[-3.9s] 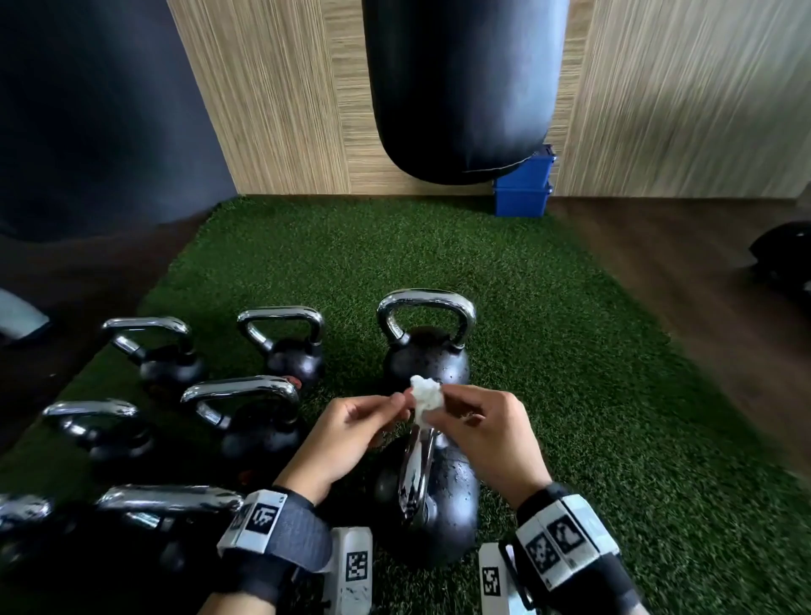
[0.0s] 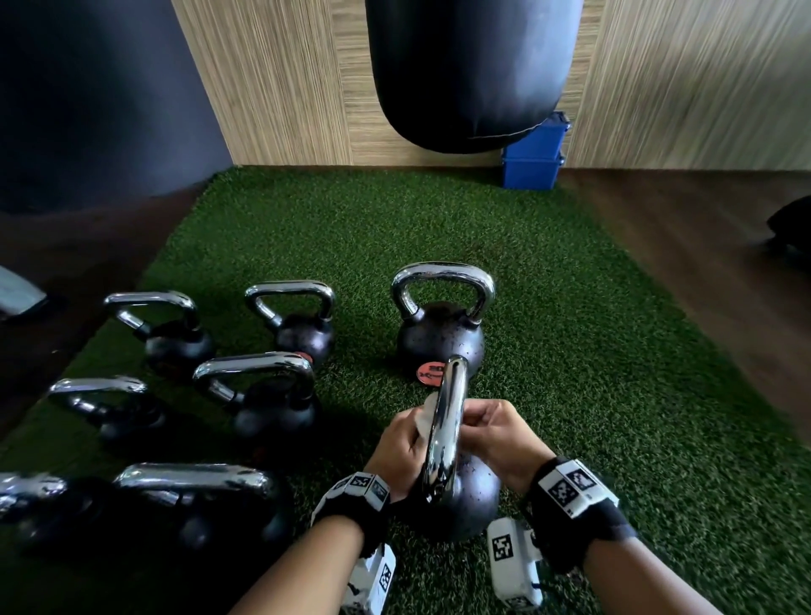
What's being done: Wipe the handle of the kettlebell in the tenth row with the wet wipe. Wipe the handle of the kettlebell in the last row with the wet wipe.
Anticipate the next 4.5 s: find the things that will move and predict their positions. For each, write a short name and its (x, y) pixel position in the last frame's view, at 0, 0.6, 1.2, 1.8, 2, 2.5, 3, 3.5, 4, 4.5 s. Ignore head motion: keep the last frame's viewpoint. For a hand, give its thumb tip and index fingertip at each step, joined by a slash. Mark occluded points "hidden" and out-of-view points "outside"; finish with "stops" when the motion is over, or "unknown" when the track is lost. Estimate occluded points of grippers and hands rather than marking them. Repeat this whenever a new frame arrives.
white wet wipe: (427, 416) (434, 396) (433, 401) (476, 427) (493, 437) (542, 467) (520, 324) (468, 253) (436, 262) (457, 267)
black kettlebell with chrome handle: (450, 472) (450, 470) (444, 465) (453, 462) (456, 463) (459, 472) (452, 437) hidden hidden hidden
black kettlebell with chrome handle: (441, 325) (441, 325) (441, 325) (441, 325) (441, 325) (441, 325) (441, 325) (432, 312) stops
left hand: (433, 432)/(427, 417) (433, 416)/(429, 414) (433, 422)/(436, 413) (462, 462)/(441, 418) (446, 470)/(444, 400) (413, 453)/(447, 403) (343, 339)/(353, 322) (434, 321)/(416, 298) (439, 321)/(425, 309) (435, 323)/(425, 304)
right hand: (438, 436)/(435, 429) (443, 402)/(458, 403) (438, 395)/(454, 414) (466, 369)/(439, 364) (479, 373)/(461, 370) (524, 436)/(512, 425) (512, 329)/(506, 314) (468, 259)/(460, 245) (443, 263)/(435, 257) (473, 274)/(454, 262)

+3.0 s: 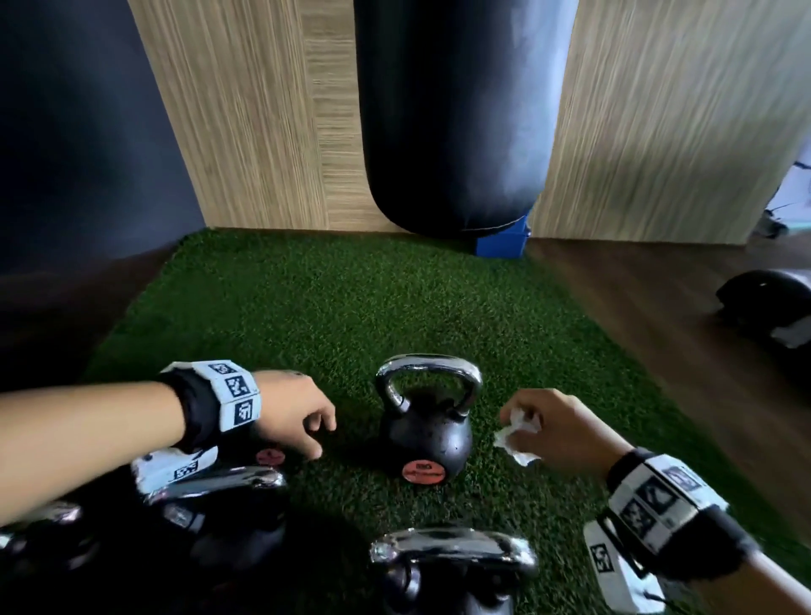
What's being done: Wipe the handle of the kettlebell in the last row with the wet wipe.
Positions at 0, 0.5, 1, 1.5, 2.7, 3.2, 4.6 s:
white wet wipe: (517, 437) (456, 350) (422, 356) (444, 360) (467, 445) (429, 383) (373, 381)
black kettlebell with chrome handle: (427, 420) (418, 408) (421, 409) (417, 408) (418, 404) (418, 404) (426, 415)
left hand: (325, 453)/(335, 428) (420, 414)/(399, 385) (424, 412)/(409, 396) (420, 415)/(408, 391) (402, 419)/(382, 435) (424, 371)/(432, 366) (367, 379)/(365, 365)
right hand: (509, 442)/(502, 426) (456, 356)/(448, 342) (429, 357)/(421, 350) (460, 367)/(440, 354) (475, 441)/(466, 436) (431, 375)/(443, 363) (444, 404)/(457, 400)

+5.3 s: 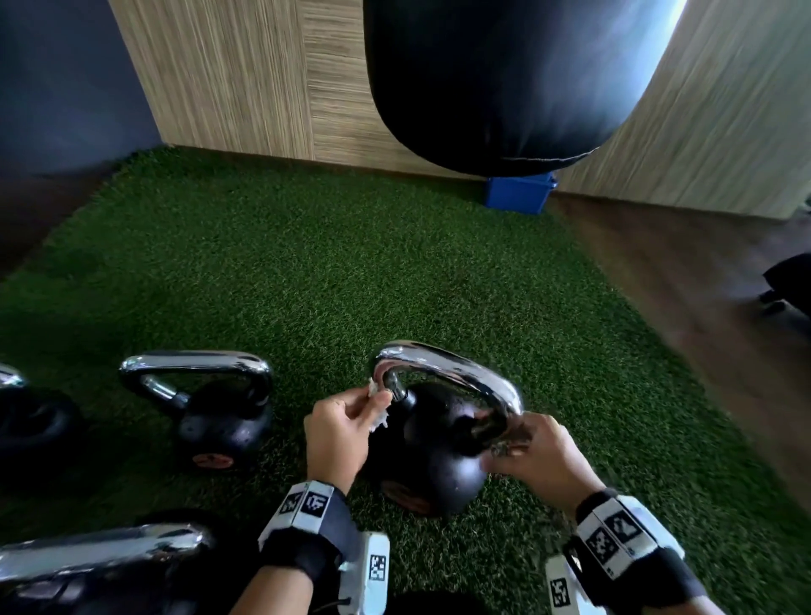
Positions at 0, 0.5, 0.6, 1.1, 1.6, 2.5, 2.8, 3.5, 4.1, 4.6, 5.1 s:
white wet wipe: (378, 406) (415, 374) (415, 375) (418, 344) (428, 362) (418, 469) (406, 433) (458, 373) (483, 378) (460, 364) (466, 344)
left hand: (389, 393)/(382, 392) (418, 354)/(408, 389) (418, 368)/(418, 370) (423, 333)/(418, 321) (434, 367)/(425, 359) (439, 469)/(426, 457) (421, 427)/(411, 414) (414, 445)/(416, 368) (455, 461)/(441, 378) (440, 490)/(437, 375) (446, 482)/(436, 371)
right hand: (482, 464)/(483, 444) (462, 416)/(453, 408) (455, 416)/(451, 392) (441, 425)/(436, 402) (442, 428)/(441, 400) (447, 429)/(449, 398) (482, 380)/(477, 379) (463, 384)/(466, 360) (480, 380)/(485, 369) (455, 363)/(460, 357) (465, 354)/(470, 341)

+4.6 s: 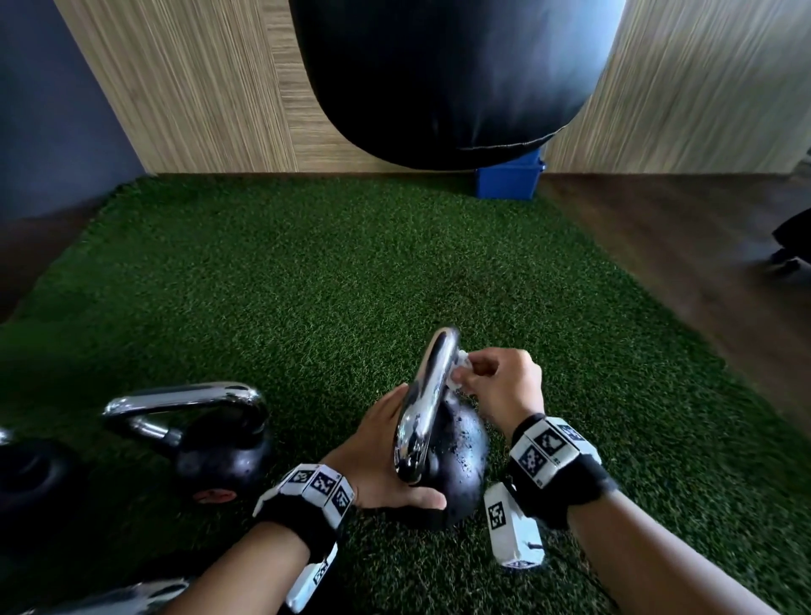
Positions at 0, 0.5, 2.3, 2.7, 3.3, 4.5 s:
white wet wipe: (459, 368) (461, 347) (432, 455) (435, 436) (449, 386) (451, 389)
left hand: (450, 507)/(432, 385) (455, 497)/(433, 378) (454, 501)/(432, 383) (452, 498)/(425, 394) (449, 491)/(404, 393) (443, 436)/(431, 372)
right hand: (454, 367)/(458, 360) (461, 358)/(465, 344) (432, 449)/(420, 453) (420, 440)/(403, 430) (433, 395)/(447, 380) (449, 365)/(426, 308)

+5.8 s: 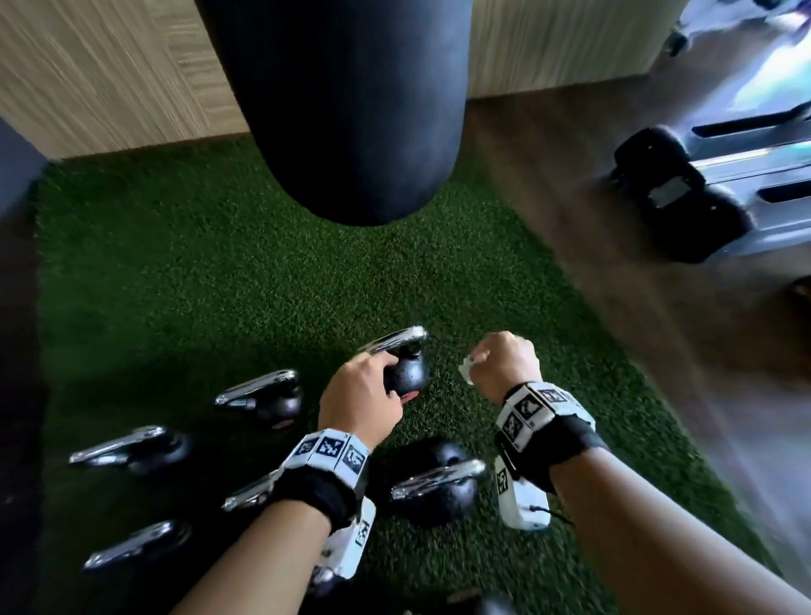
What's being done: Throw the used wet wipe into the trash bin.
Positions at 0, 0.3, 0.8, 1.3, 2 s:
white wet wipe: (466, 369) (624, 324) hidden hidden outside
left hand: (390, 391)/(399, 359) (497, 331)/(516, 294) unknown
right hand: (476, 360)/(475, 357) (647, 313)/(630, 313) unknown

